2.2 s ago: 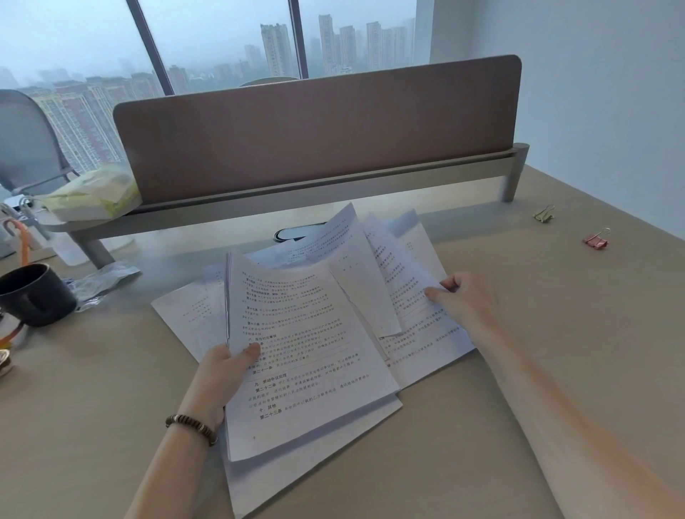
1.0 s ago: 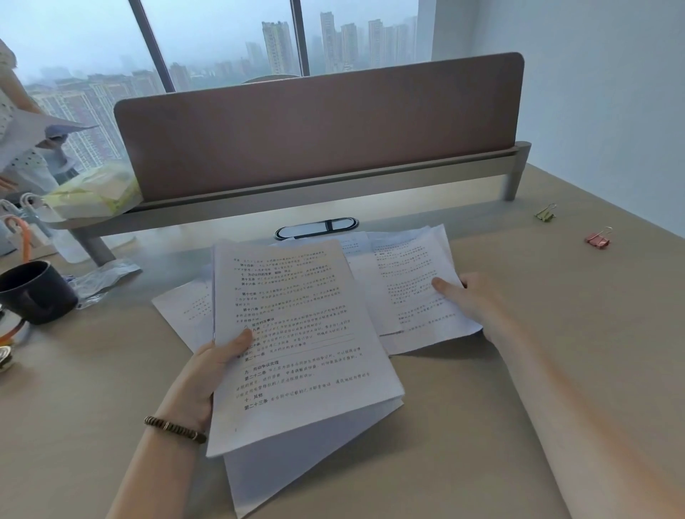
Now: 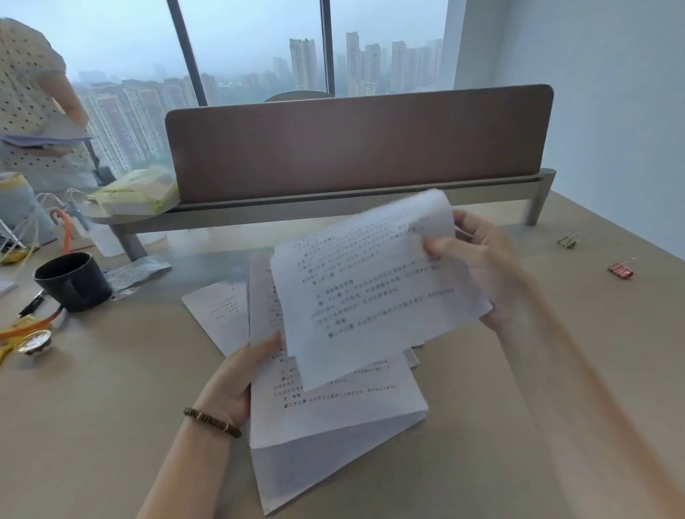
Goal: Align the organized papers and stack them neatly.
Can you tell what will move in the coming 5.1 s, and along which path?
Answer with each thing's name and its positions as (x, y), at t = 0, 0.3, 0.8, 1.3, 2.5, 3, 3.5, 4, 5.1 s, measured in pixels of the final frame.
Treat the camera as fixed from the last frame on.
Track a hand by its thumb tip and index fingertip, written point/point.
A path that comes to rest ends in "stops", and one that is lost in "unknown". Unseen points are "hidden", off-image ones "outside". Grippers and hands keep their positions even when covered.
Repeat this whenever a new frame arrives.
stack of printed papers: (326, 396) (302, 362) (338, 352) (332, 338) (348, 301) (330, 315) (276, 347) (290, 347) (262, 334)
small bunch of text pages: (380, 284) (361, 318) hidden hidden hidden hidden hidden hidden hidden
bunch of printed form sheets: hidden hidden hidden hidden hidden hidden (360, 311) (372, 319) (373, 305)
left hand: (286, 337)/(295, 333) (274, 319)/(297, 318) (289, 352)/(298, 342) (289, 341)/(295, 326) (311, 343)/(310, 311) (290, 328)/(299, 311) (237, 343)/(248, 351) (252, 337)/(260, 349) (229, 336)/(236, 342)
right hand: (423, 245)/(420, 228) (405, 314)/(405, 315) (387, 326)/(389, 339) (391, 325)/(401, 341) (419, 288)/(422, 282) (397, 285)/(392, 294) (365, 332)/(389, 315) (383, 322)/(392, 300) (388, 318)/(404, 295)

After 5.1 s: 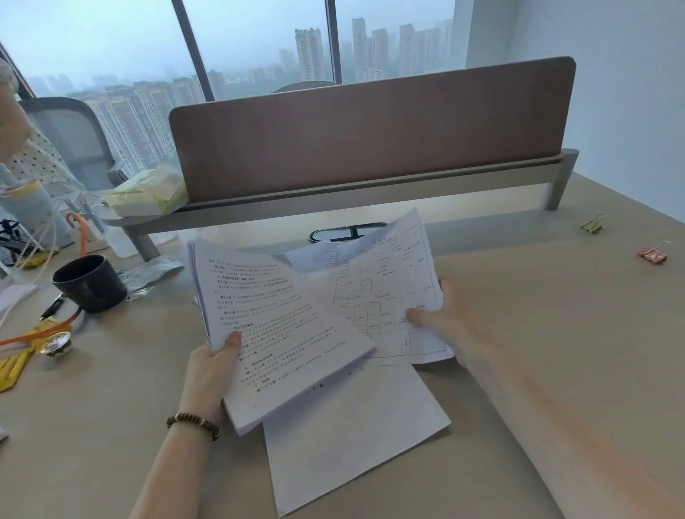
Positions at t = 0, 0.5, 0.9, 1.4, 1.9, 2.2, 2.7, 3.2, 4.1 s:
stack of printed papers: (273, 332) (286, 335) (278, 337) (250, 327) (239, 321) (239, 327) (248, 331) (254, 334) (268, 348)
bunch of printed form sheets: (385, 300) (392, 279) (390, 231) (359, 363) (352, 351) (369, 319) (367, 295) (364, 295) (354, 303)
left hand: (240, 335)/(247, 340) (246, 333)/(255, 345) (245, 334)/(255, 348) (244, 336)/(251, 344) (239, 337)/(246, 339) (224, 338)/(230, 337) (222, 338)/(230, 337) (232, 339)/(239, 340) (251, 344)/(259, 348)
right hand: (401, 313)/(417, 288) (396, 270)/(401, 272) (411, 202)/(402, 209) (396, 346)/(400, 335) (394, 350)/(405, 320) (404, 317)/(415, 291) (403, 283)/(409, 287) (390, 302)/(391, 286) (387, 299)/(380, 295)

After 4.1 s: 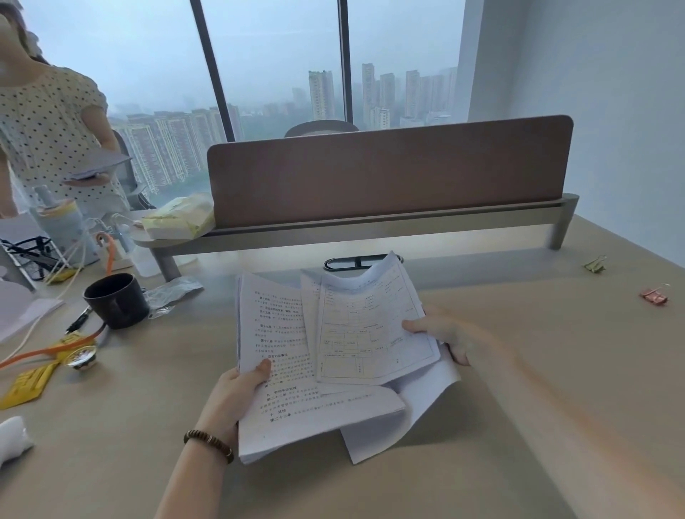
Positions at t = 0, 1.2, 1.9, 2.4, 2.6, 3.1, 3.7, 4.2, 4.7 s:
stack of printed papers: (289, 369) (298, 365) (308, 376) (292, 365) (341, 348) (341, 326) (370, 266) (368, 262) (366, 268)
bunch of printed form sheets: (369, 330) (394, 295) (400, 236) (367, 326) hidden hidden hidden hidden hidden
left hand: (273, 364)/(280, 369) (271, 361)/(277, 365) (273, 363)/(279, 366) (265, 334)/(285, 342) (291, 340)/(296, 346) (311, 354)/(310, 349) (323, 331)/(326, 310) (323, 329)/(321, 307) (333, 326)/(320, 302)
right hand: (401, 327)/(394, 324) (418, 303)/(415, 287) (443, 250)/(437, 232) (402, 326)/(399, 313) (400, 323)/(387, 324) (392, 354)/(386, 323) (424, 322)/(424, 295) (427, 315)/(428, 294) (420, 304)/(421, 288)

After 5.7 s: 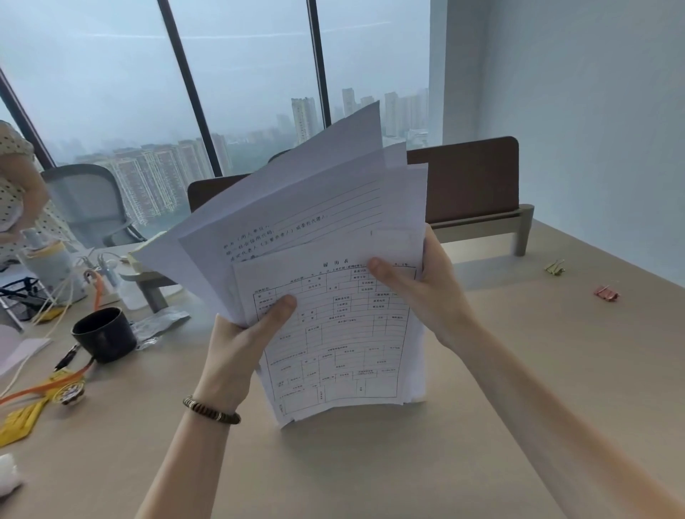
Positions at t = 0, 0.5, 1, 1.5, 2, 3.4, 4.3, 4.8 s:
stack of printed papers: (326, 289) (326, 282) (329, 292) (328, 281) (327, 287) (334, 308) (333, 310) (335, 316)
left hand: (298, 302)/(291, 281) (301, 289)/(292, 268) (294, 293)/(295, 274) (294, 327)/(303, 316) (302, 325)/(301, 319) (306, 326)/(307, 312) stops
right hand: (369, 261)/(386, 229) (369, 258)/(398, 219) (371, 283)/(382, 251) (367, 270)/(372, 251) (366, 276)/(376, 256) (374, 286)/(394, 251) (366, 235)/(361, 167) (380, 232)/(380, 207)

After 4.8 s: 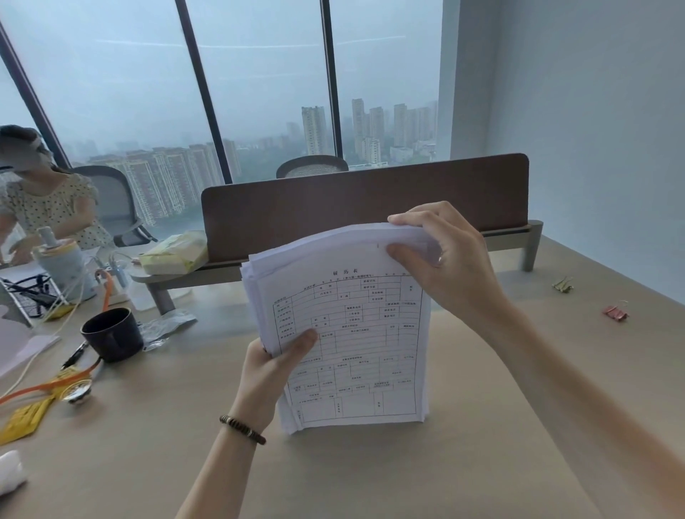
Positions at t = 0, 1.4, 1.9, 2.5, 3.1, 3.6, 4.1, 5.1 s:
stack of printed papers: (345, 326) (344, 333) (341, 324) (353, 350) (366, 340) (375, 330) (347, 325) (340, 344)
left hand: (313, 337)/(315, 322) (312, 332)/(314, 323) (311, 331)/(311, 324) (312, 356)/(323, 358) (262, 341)/(318, 334) (355, 372)/(350, 356) (302, 357)/(298, 347) (301, 374)/(296, 362)
right hand: (392, 245)/(393, 220) (380, 321)/(374, 311) (377, 306)/(376, 293) (384, 318)/(376, 320) (406, 325)/(393, 322) (414, 325)/(400, 325) (431, 334)/(429, 308) (410, 351)/(408, 346)

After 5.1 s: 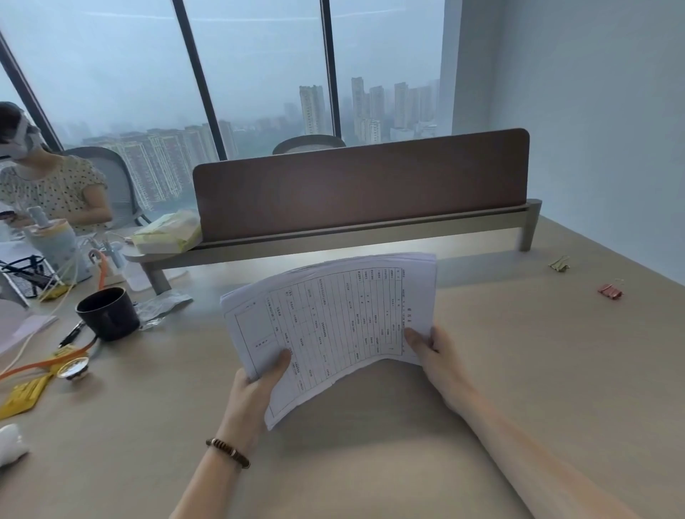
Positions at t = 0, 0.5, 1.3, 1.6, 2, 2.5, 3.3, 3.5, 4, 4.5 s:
stack of printed papers: (334, 321) (338, 323) (368, 315) (381, 310) (359, 318) (374, 301) (395, 348) (415, 361) (464, 377) (493, 369)
left hand: (294, 349)/(289, 339) (287, 356)/(284, 343) (343, 341)/(347, 334) (308, 313)/(327, 303) (331, 302)/(336, 299) (349, 317)/(353, 313) (364, 345)/(365, 341) (377, 357)/(383, 356) (424, 367)/(429, 364) (452, 298)/(456, 304)
right hand: (404, 328)/(402, 323) (404, 333)/(399, 322) (408, 310)/(393, 313) (423, 298)/(417, 300) (403, 290)/(390, 295) (400, 307)/(396, 314) (437, 312)/(419, 322) (466, 297)/(447, 308) (534, 305)/(507, 316) (543, 305)/(525, 320)

